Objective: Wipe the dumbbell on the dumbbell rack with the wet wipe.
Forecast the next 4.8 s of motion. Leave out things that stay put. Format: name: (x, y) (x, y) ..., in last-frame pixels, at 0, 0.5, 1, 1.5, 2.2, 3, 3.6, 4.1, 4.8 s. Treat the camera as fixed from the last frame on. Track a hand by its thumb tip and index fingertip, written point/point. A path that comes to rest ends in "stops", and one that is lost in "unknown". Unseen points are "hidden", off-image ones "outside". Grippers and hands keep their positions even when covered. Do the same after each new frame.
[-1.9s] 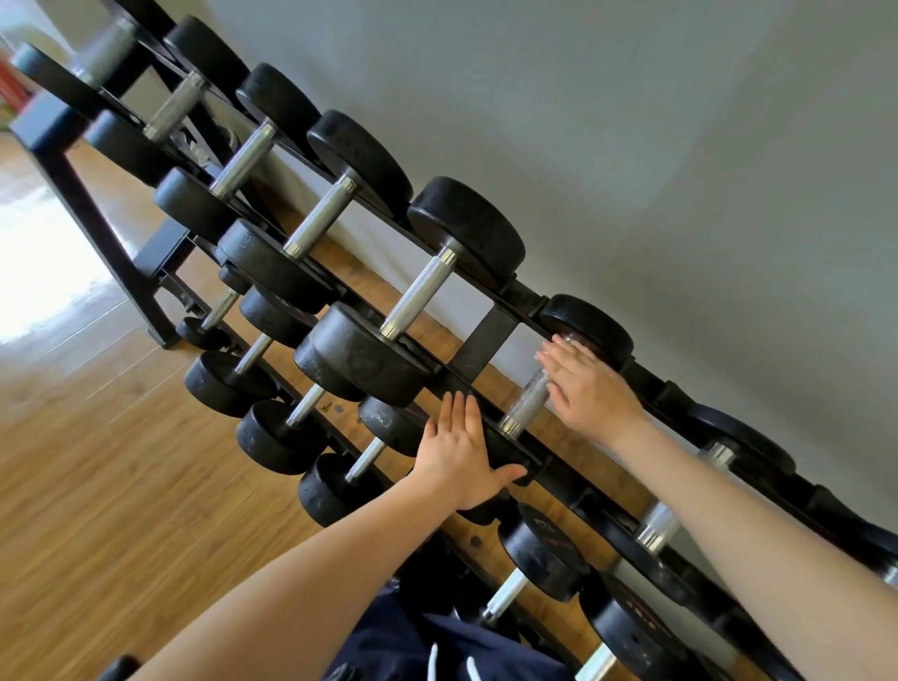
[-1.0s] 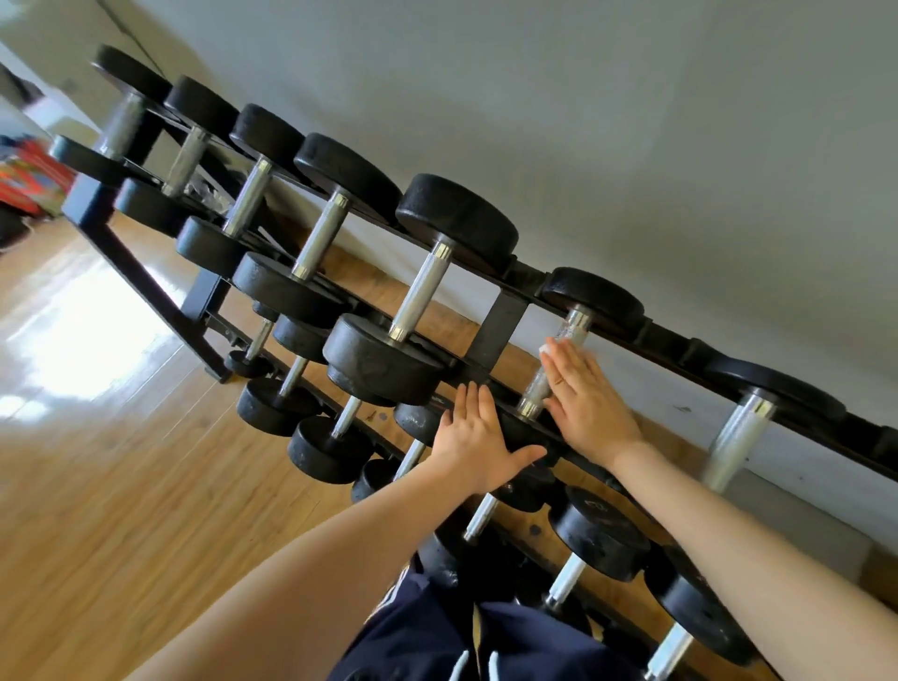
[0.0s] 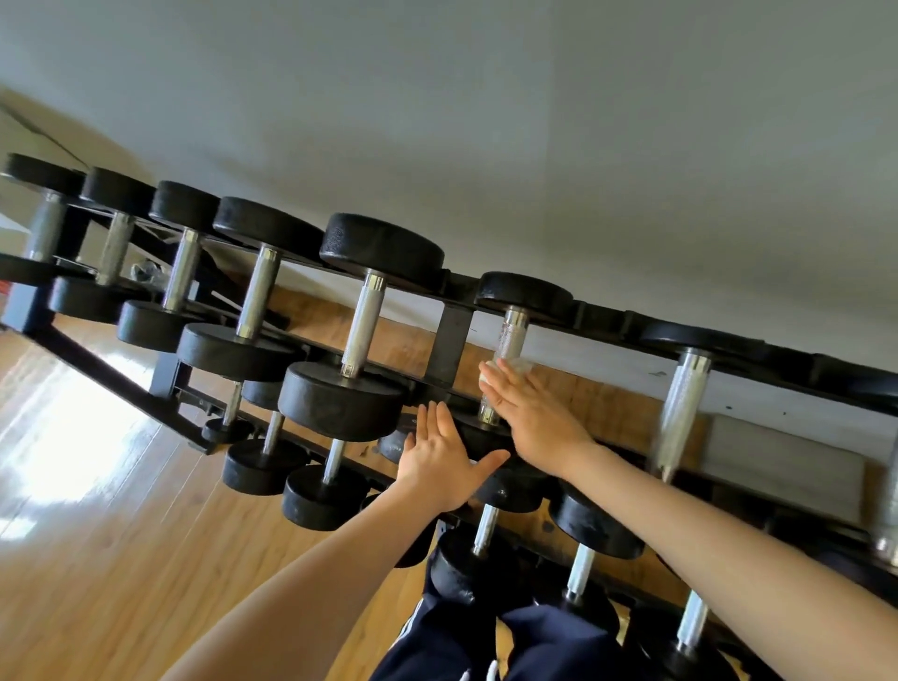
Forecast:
white wet wipe: (511, 366) (522, 360) (498, 361) (528, 348) (524, 350) (521, 363) (502, 378) (518, 392) (472, 360)
right hand: (509, 403)/(479, 363) (505, 402)/(486, 358) (506, 394)/(498, 359) (518, 351)/(526, 340) (494, 342)/(509, 338) (500, 338)/(499, 337) (514, 347)/(496, 352) (512, 369)/(497, 373) (471, 358)/(453, 358)

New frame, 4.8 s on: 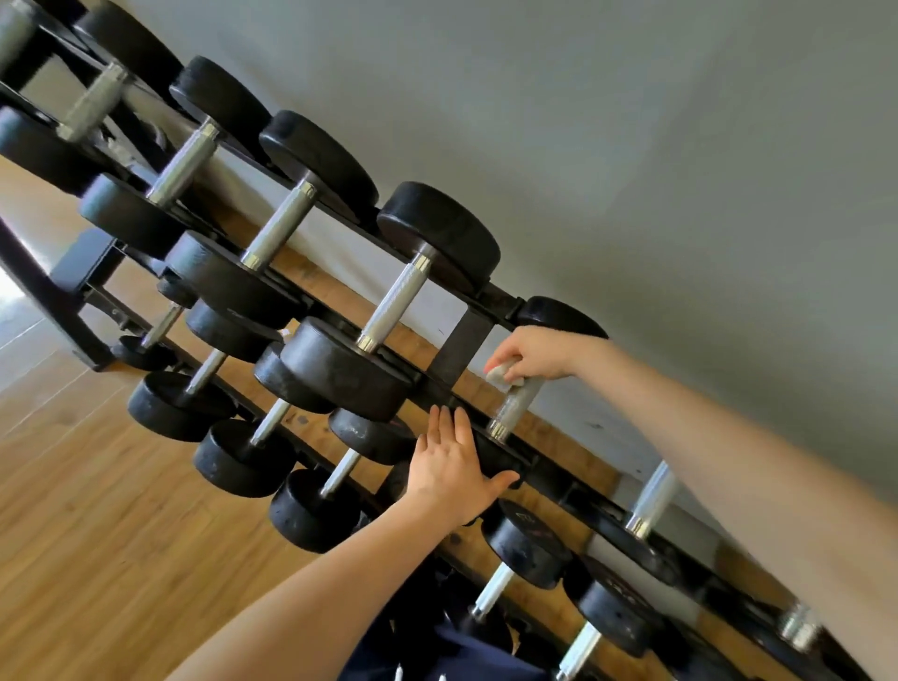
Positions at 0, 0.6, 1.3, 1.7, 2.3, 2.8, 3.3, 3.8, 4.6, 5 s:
white wet wipe: (501, 375) (498, 401) (498, 405) (490, 414) (509, 387) (544, 369) (541, 359) stops
left hand: (514, 467)/(455, 398) (514, 464)/(457, 397) (514, 464)/(458, 397) (514, 465)/(458, 397) (515, 465)/(457, 398) (515, 464)/(457, 397) (515, 467)/(458, 399) (535, 469)/(458, 399) (516, 468)/(462, 399) (516, 467)/(462, 398)
right hand: (503, 373)/(480, 366) (491, 396)/(501, 403) (494, 408)/(491, 401) (482, 413)/(484, 412) (513, 385)/(493, 375) (540, 379)/(539, 364) (535, 384)/(545, 351) (540, 393)/(547, 352) (548, 399)/(548, 355) (556, 390)/(548, 349)

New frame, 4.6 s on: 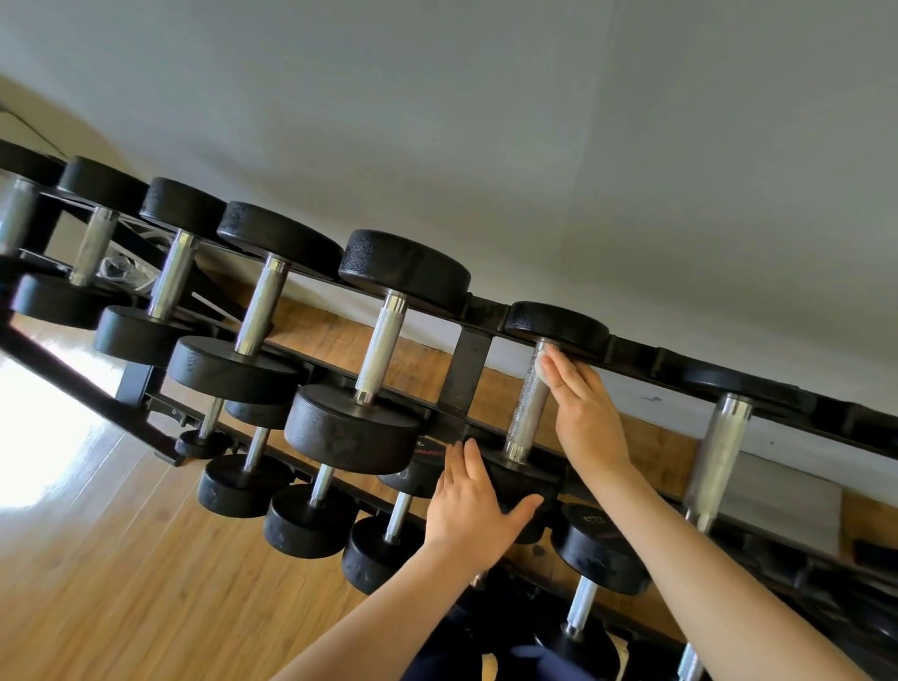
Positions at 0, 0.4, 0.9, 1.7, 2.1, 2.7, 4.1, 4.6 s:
white wet wipe: (542, 365) (538, 362) (514, 450) (510, 416) (515, 421) (511, 418) (557, 438) (616, 460)
left hand: (538, 490)/(468, 428) (538, 489)/(468, 427) (538, 491)/(467, 430) (539, 489)/(468, 430) (539, 488)/(468, 429) (538, 489)/(467, 429) (538, 487)/(459, 424) (558, 513)/(525, 439)
right hand: (561, 403)/(547, 358) (568, 391)/(544, 352) (544, 462)/(516, 448) (524, 455)/(498, 448) (530, 458)/(506, 450) (544, 462)/(508, 444) (584, 493)/(546, 454) (637, 528)/(607, 478)

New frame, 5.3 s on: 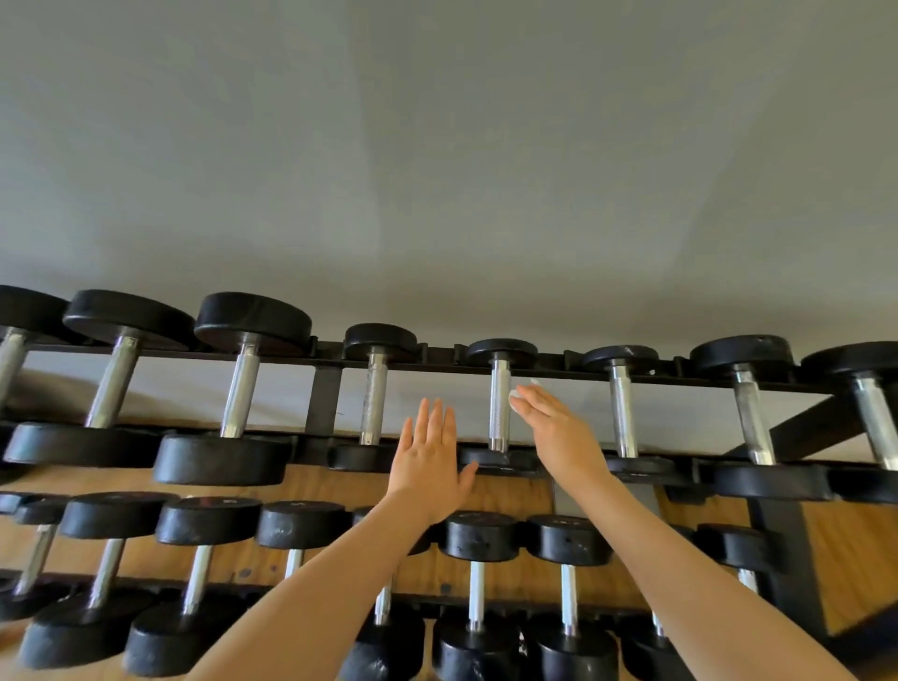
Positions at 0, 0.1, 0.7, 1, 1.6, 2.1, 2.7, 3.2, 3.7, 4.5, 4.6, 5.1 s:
white wet wipe: (521, 392) (525, 379) (499, 330) (514, 339) (517, 334) (511, 335) (532, 342) (521, 343) (542, 359) (519, 442) (486, 456) (517, 450)
left hand: (476, 452)/(449, 397) (482, 437)/(454, 384) (503, 380)/(473, 337) (498, 385)/(472, 344) (477, 383)/(461, 340) (460, 394)/(446, 352) (465, 401)/(445, 353) (463, 407)/(446, 354) (465, 405)/(445, 355) (480, 475)/(470, 426) (480, 484)/(472, 431) (476, 490)/(461, 434)
right hand: (542, 435)/(513, 399) (544, 421)/(517, 386) (502, 354)/(482, 322) (530, 376)/(507, 339) (533, 360)/(513, 325) (523, 368)/(511, 339) (546, 365)/(535, 338) (540, 369)/(521, 338) (560, 394)/(541, 356) (534, 472)/(514, 436) (498, 486)/(481, 453) (530, 473)/(517, 447)

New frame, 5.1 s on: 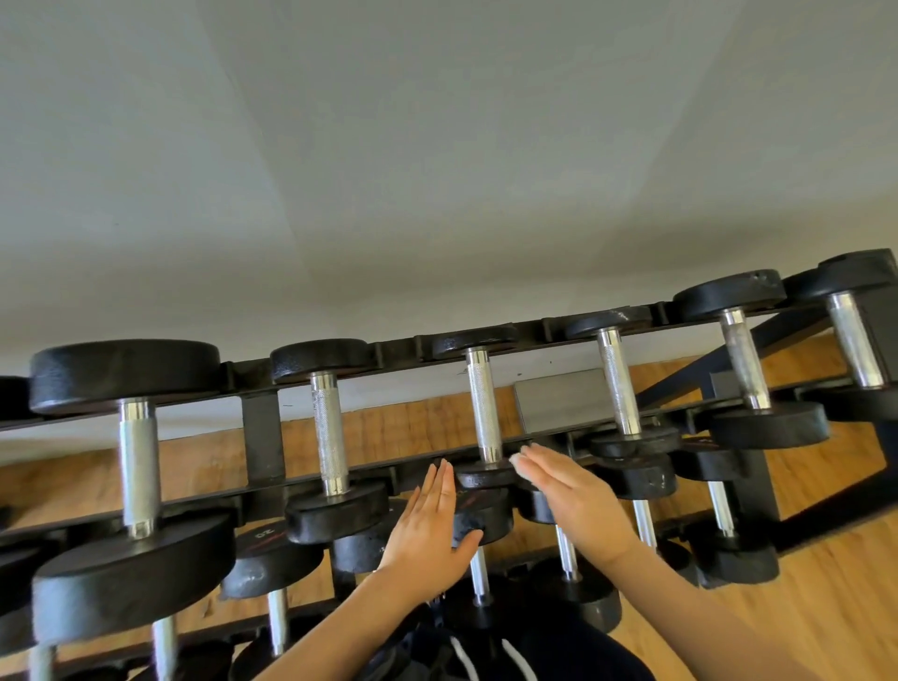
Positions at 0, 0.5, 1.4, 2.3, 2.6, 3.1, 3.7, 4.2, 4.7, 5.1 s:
white wet wipe: (518, 462) (519, 466) (520, 458) (515, 411) (467, 371) (472, 378) (475, 394) (469, 383) (467, 376) (478, 385)
left hand: (480, 522)/(447, 454) (483, 523)/(448, 453) (482, 507)/(450, 443) (492, 486)/(456, 433) (500, 459)/(454, 418) (497, 466)/(451, 423) (494, 467)/(452, 427) (500, 463)/(454, 428) (498, 463)/(453, 429) (494, 467)/(454, 428)
right hand: (537, 486)/(518, 459) (543, 501)/(520, 465) (545, 487)/(515, 453) (522, 417)/(512, 393) (490, 410)/(465, 374) (512, 410)/(465, 373) (524, 432)/(475, 404) (507, 412)/(461, 370) (502, 421)/(464, 392) (507, 408)/(469, 380)

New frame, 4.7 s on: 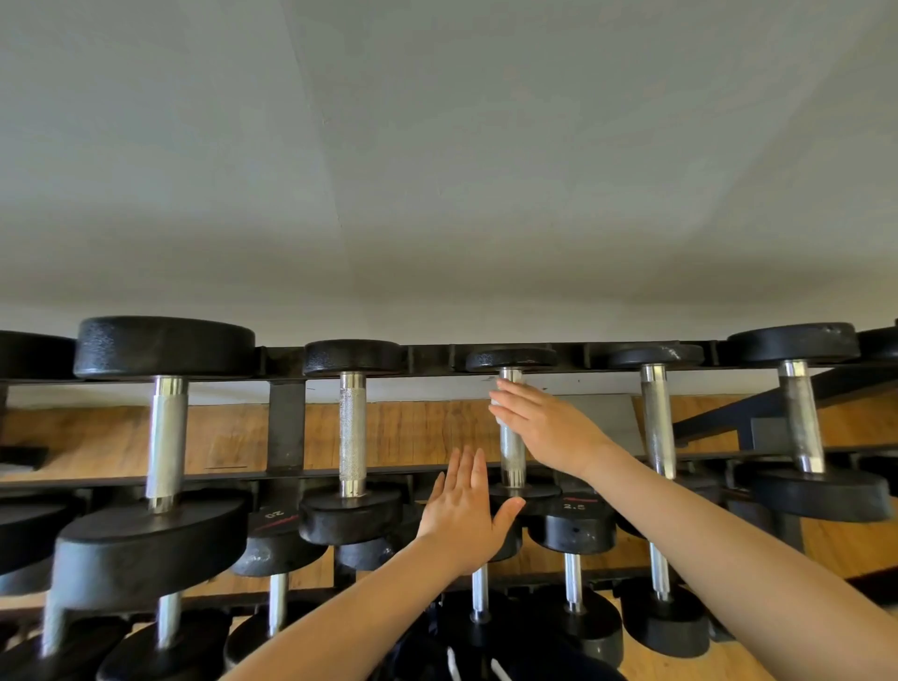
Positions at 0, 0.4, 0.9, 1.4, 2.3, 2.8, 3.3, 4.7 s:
white wet wipe: (498, 393) (508, 405) (503, 406) (495, 404) (516, 429) (505, 435) (500, 462) hidden
left hand: (521, 492)/(477, 446) (515, 495)/(478, 445) (515, 493)/(477, 445) (515, 494)/(479, 446) (515, 494)/(478, 448) (511, 494)/(469, 450) (514, 491)/(457, 470) (535, 490)/(455, 477)
right hand: (528, 445)/(493, 410) (535, 432)/(500, 398) (543, 442)/(499, 411) (516, 452)/(490, 413) (535, 488)/(499, 452) (534, 461)/(498, 445) (541, 466)/(501, 470) (491, 484)/(511, 459)

